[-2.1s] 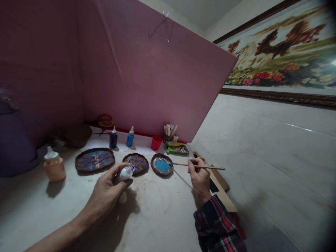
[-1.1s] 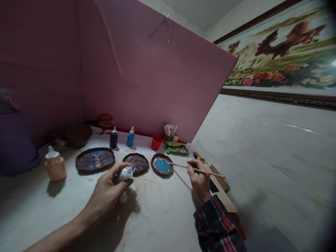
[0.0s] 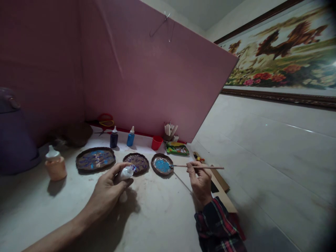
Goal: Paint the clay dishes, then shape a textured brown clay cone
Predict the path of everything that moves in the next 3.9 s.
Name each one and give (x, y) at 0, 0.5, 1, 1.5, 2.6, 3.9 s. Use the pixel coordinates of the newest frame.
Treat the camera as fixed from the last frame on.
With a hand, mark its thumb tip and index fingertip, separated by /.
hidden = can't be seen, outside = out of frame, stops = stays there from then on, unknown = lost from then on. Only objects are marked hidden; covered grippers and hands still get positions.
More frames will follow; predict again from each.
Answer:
wooden paintbrush: (197, 167) (197, 171) (196, 169) (198, 170) (198, 169) (181, 196)
right hand: (188, 165)/(188, 167) (189, 168)/(188, 172) (188, 166)/(188, 171) (189, 166)/(189, 172) (190, 166)/(188, 169) (174, 188)/(171, 188)

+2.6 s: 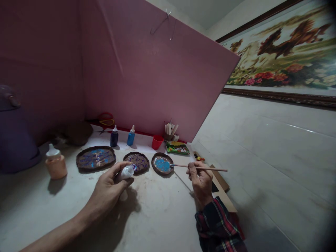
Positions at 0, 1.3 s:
wooden paintbrush: (198, 168) (182, 195)
left hand: (133, 176)/(132, 165) (128, 171)/(127, 162)
right hand: (190, 165)/(189, 168) (175, 187)/(171, 187)

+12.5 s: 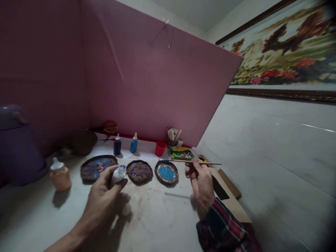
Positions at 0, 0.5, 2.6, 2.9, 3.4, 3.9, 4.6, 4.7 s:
wooden paintbrush: (194, 162) (174, 149) (171, 154) (167, 154) (175, 151) (169, 155) stops
small white paint bottle: (119, 174) (118, 180) (123, 181) (125, 184) (124, 183) (121, 182) stops
left hand: (130, 177)/(124, 167) (124, 182)/(127, 172) (123, 188)/(127, 173) (126, 191)/(131, 176) (126, 190)/(130, 177) (128, 187)/(130, 176) stops
right hand: (193, 159)/(194, 162) (174, 144)/(174, 151) (166, 147)/(169, 155) (164, 146)/(167, 153) (175, 142)/(178, 151) (165, 148)/(169, 157) (171, 144)/(174, 152) (171, 144)/(174, 152)

